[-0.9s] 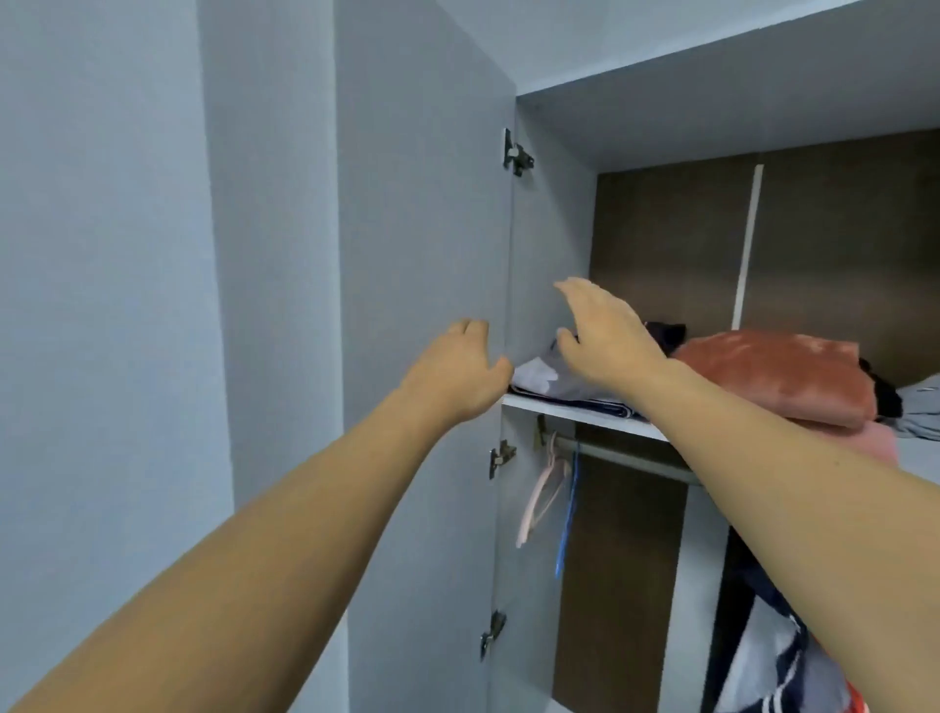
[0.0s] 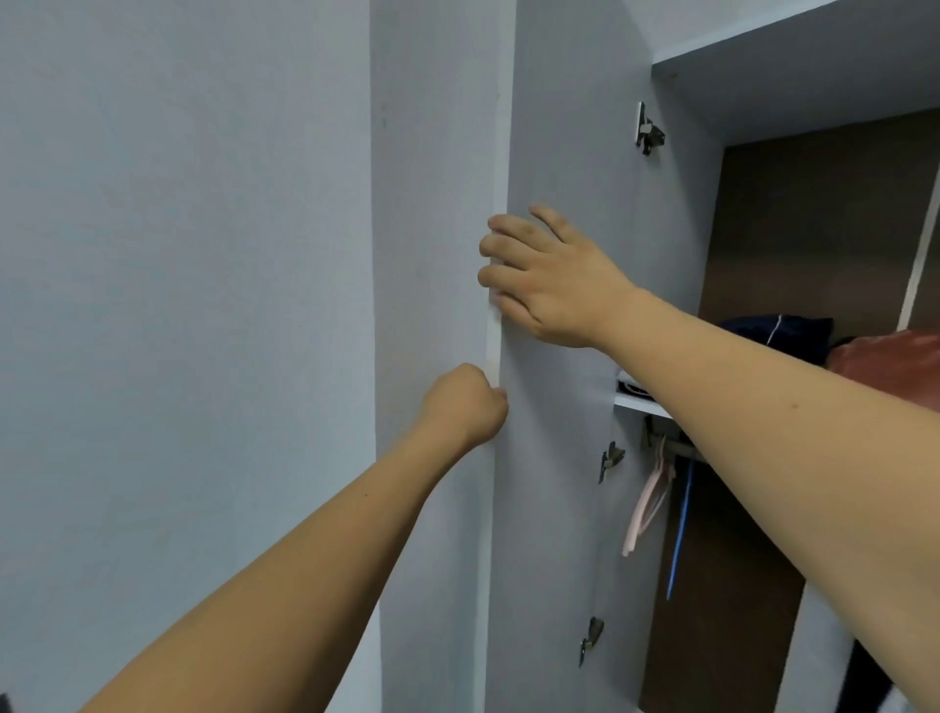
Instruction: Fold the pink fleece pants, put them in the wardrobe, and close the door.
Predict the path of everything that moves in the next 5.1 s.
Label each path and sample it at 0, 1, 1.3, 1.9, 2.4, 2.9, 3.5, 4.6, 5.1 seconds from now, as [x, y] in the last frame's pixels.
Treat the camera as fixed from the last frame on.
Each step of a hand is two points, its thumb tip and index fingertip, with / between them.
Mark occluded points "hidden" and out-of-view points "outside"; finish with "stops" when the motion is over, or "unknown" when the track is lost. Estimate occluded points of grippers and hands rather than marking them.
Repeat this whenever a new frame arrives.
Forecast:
white wardrobe door without handle: [561, 375] [828, 350] [817, 341] outside stops
left hand: [495, 386]/[479, 413] outside/[786, 338] outside/[795, 338] outside/[806, 339] outside unknown
right hand: [503, 290]/[504, 281] [932, 318]/[909, 265] [939, 321]/[918, 270] outside/[939, 282] unknown

